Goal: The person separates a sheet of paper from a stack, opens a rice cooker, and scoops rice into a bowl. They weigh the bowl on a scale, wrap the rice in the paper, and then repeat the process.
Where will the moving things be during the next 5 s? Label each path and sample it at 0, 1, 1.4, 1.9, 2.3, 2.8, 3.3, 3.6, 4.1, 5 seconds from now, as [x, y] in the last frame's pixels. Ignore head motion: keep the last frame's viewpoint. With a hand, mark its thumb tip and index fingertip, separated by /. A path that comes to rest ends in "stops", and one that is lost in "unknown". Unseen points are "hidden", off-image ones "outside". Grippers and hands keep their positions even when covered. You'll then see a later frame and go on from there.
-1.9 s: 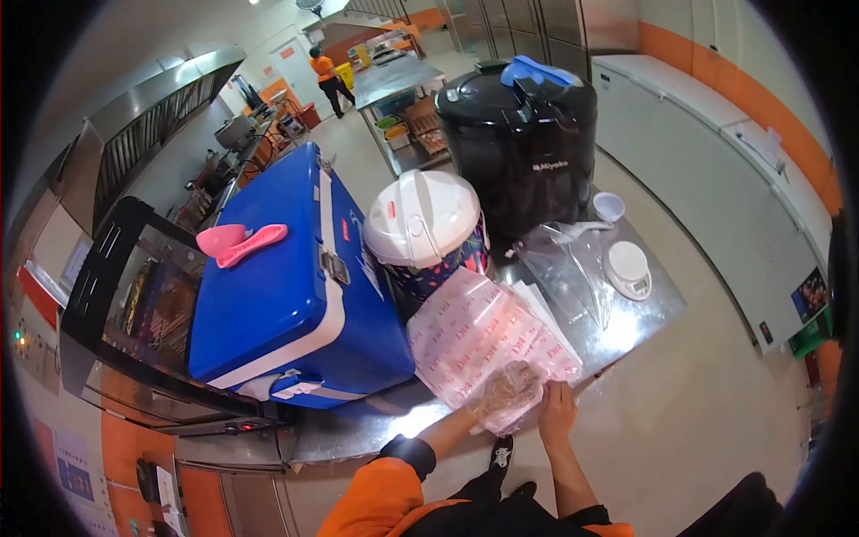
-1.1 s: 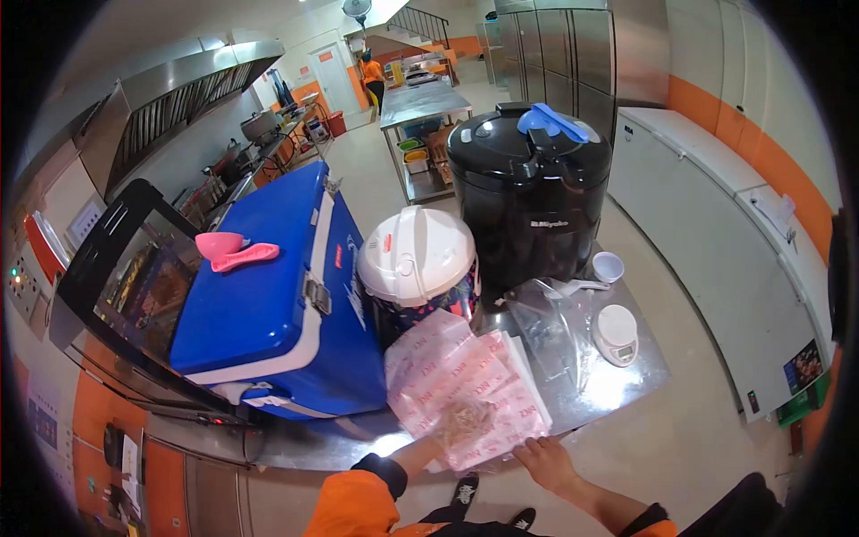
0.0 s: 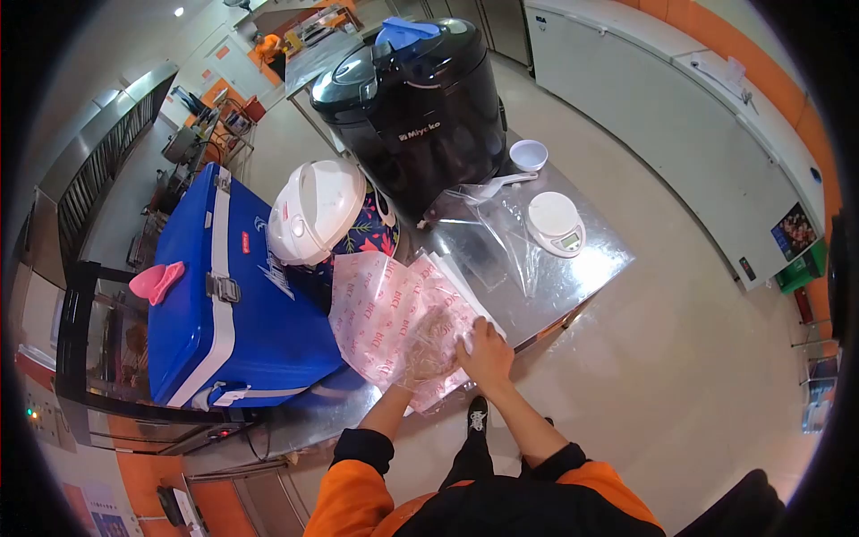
clear plastic bag: [489, 235] [489, 235] [484, 241] [469, 245] stops
left hand: [458, 355]/[444, 315] [467, 366]/[463, 310] [472, 369]/[466, 314] [454, 388]/[456, 359] [454, 388]/[451, 369] [459, 384]/[457, 365] [459, 387]/[458, 369] [455, 390]/[453, 376] [453, 381]/[450, 366] [456, 380]/[451, 364]
right hand: [465, 338]/[476, 331] [479, 312]/[488, 319] [496, 311]/[503, 310] [505, 352]/[505, 345] [493, 360]/[491, 351] [498, 357]/[492, 347] [496, 355]/[488, 348] [480, 355]/[472, 349] [460, 367]/[471, 358] [462, 369]/[469, 359]

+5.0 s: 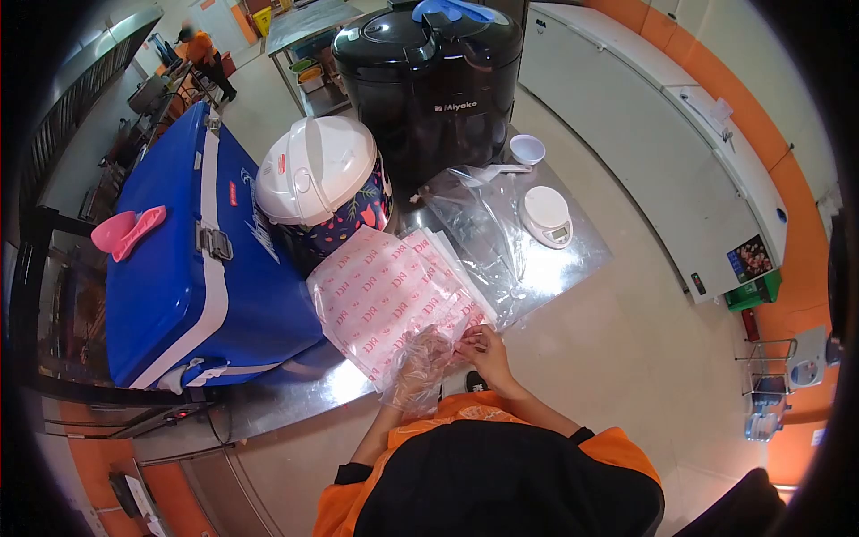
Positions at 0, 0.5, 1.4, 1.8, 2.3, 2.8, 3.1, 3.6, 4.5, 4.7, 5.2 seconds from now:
pink printed wrapping paper sheet: [392, 301] [391, 301] [389, 303] [391, 304] [394, 304] [402, 311] [405, 320] [367, 313] [411, 318] [408, 315] [352, 288]
left hand: [448, 357]/[443, 341] [451, 358]/[446, 350] [453, 357]/[445, 342] [419, 341]/[404, 322] [412, 342]/[405, 329] [447, 373]/[434, 356] [398, 392]/[388, 379] [325, 380]/[337, 376] [342, 337]/[361, 329] [372, 340]/[368, 339] [322, 334]/[324, 324]
right hand: [458, 346]/[464, 336] [459, 346]/[465, 336] [467, 339]/[478, 328] [458, 345]/[459, 338] [462, 334]/[477, 305] [463, 340]/[456, 344] [447, 320]/[452, 332] [386, 261]/[391, 270] [447, 269]/[450, 262] [449, 273]/[457, 250] [450, 265]/[436, 253]

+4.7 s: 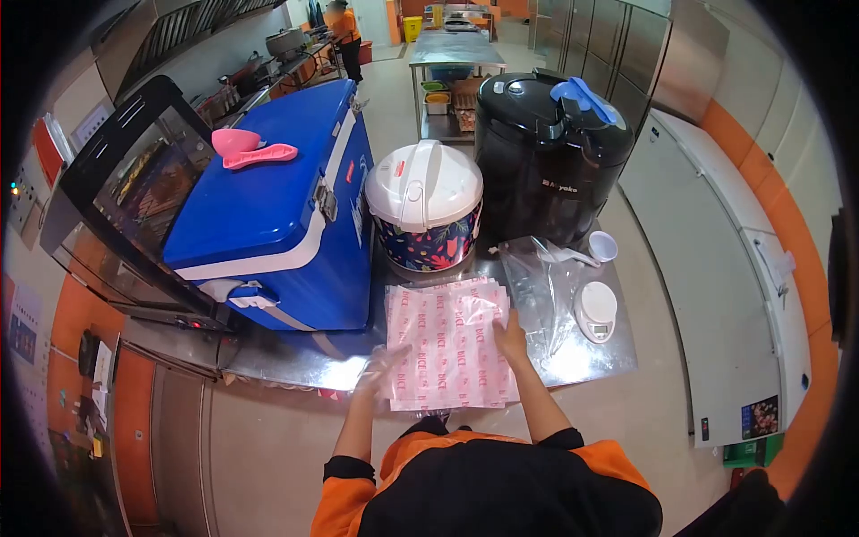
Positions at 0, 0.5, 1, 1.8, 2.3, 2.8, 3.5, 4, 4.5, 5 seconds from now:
pink printed wrapping paper sheet: [446, 344] [417, 297] [429, 296] [448, 339] [452, 326] [445, 328] [444, 340] [444, 340] [442, 333] [449, 329]
left hand: [405, 349]/[401, 348] [371, 321]/[376, 314] [391, 328]/[384, 318] [412, 344]/[408, 343] [420, 332]/[397, 315] [400, 326]/[395, 329] [389, 354]/[387, 348] [393, 363]/[387, 365] [392, 346]/[382, 350] [405, 277]/[394, 260]
right hand: [496, 324]/[510, 308] [504, 313]/[497, 299] [493, 311]/[495, 301] [487, 343]/[492, 327] [478, 326]/[498, 310] [498, 307]/[508, 294] [505, 345]/[508, 334] [506, 343]/[513, 335] [499, 333]/[507, 330] [468, 232]/[461, 200]

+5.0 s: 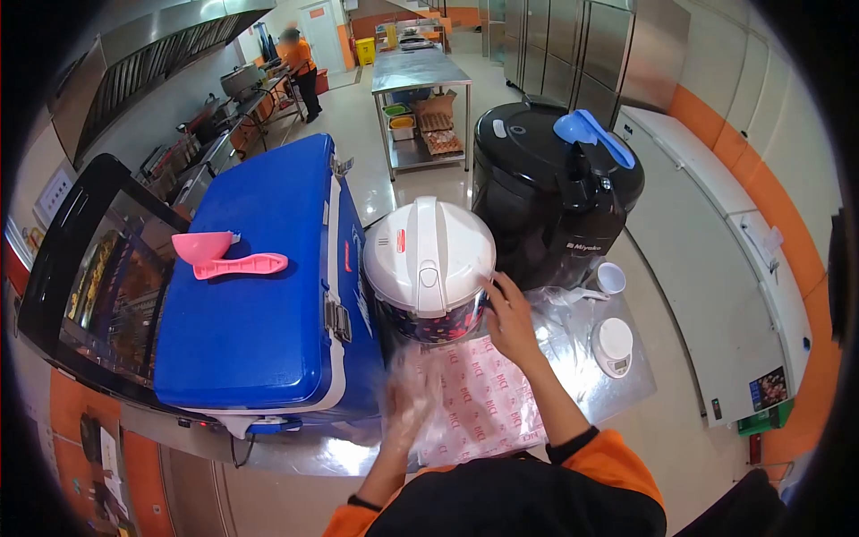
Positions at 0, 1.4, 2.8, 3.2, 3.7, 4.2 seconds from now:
white rice cooker lid: [429, 254] [401, 152] [399, 142] [407, 141] stops
small white bowl: [609, 278] [609, 278] [609, 278] [609, 278] [616, 281] [505, 376]
left hand: [434, 372]/[417, 353] [431, 323]/[422, 314] [422, 321]/[400, 305] [432, 342]/[417, 327] [497, 361]/[490, 353] [471, 355]/[513, 349]
right hand: [495, 313]/[485, 281] [459, 113]/[456, 100] [442, 111]/[459, 87] [570, 358]/[539, 350] [602, 291]/[632, 264] [591, 299]/[590, 285]

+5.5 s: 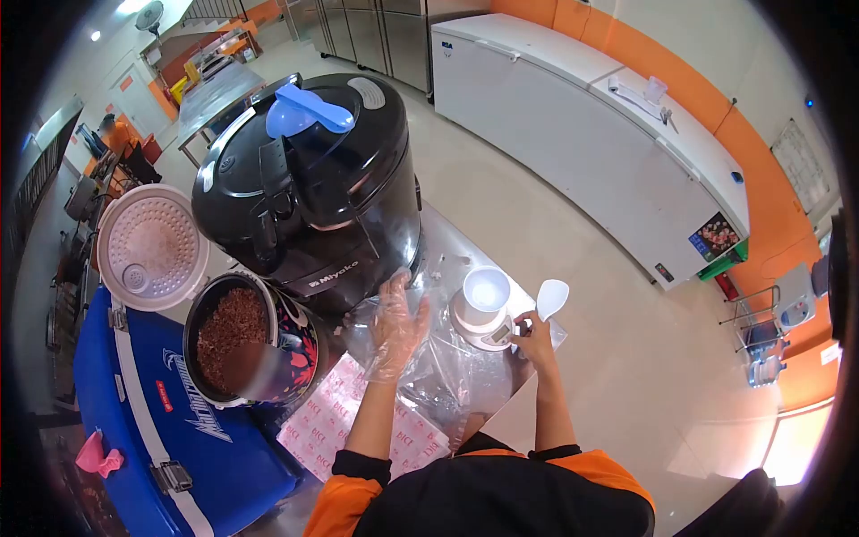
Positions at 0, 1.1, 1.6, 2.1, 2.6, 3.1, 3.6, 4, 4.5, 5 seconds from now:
clear plastic bag: [423, 356] [399, 382] [266, 461] [287, 475] [581, 464] [744, 359] [782, 311] [778, 292] hidden hidden
white rice paddle: [546, 303] [547, 304] [549, 308] [431, 357] stops
left hand: [428, 302]/[406, 274] [363, 353]/[357, 337] [303, 431]/[292, 413] [328, 444]/[319, 435] [556, 447]/[554, 437] [712, 382]/[710, 377] [767, 332]/[767, 332] [772, 265]/[769, 265] [776, 225]/[773, 225] [765, 223]/[762, 222]
right hand: [507, 340]/[518, 321] [510, 337]/[527, 323] [520, 335]/[535, 323] [457, 391]/[446, 370] [600, 462]/[586, 409] [714, 363]/[718, 350] [764, 330]/[757, 325] [769, 293]/[769, 297] [753, 251]/[750, 249] [749, 239]/[746, 235]

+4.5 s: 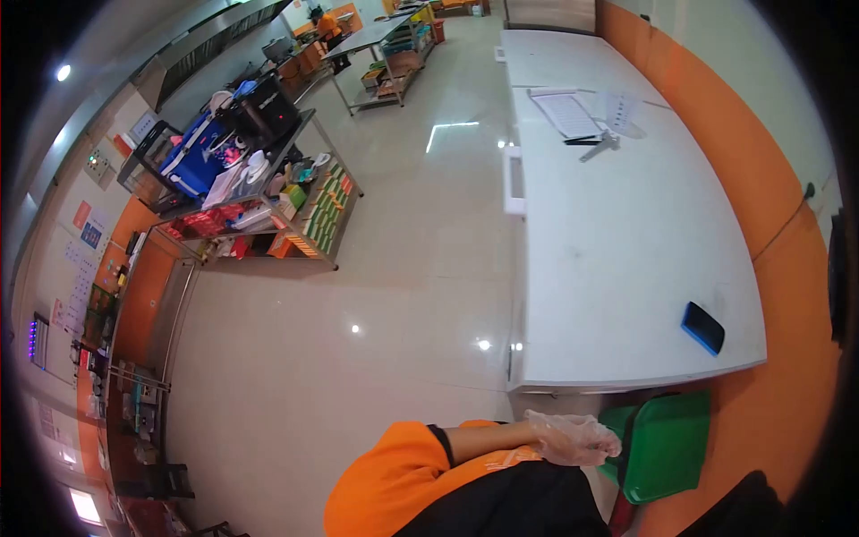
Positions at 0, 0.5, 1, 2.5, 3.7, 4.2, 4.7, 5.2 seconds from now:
small white bowl: [256, 158] [256, 158] [256, 158] [256, 158] [217, 173] stops
white rice paddle: [244, 178] [244, 178] [244, 178] [244, 178] [238, 166] [228, 134] [224, 145] [228, 131]
left hand: [602, 458]/[608, 451] [643, 449]/[647, 443] [570, 459]/[568, 450] [182, 233]/[186, 234] [195, 163]/[203, 162] [201, 159]/[209, 157] stops
right hand: [572, 462]/[578, 455] [623, 453]/[628, 440] [551, 453]/[546, 443] [250, 221]/[254, 216] [232, 171]/[235, 165] [225, 132]/[227, 131] [220, 141]/[223, 142] [224, 130]/[226, 129]

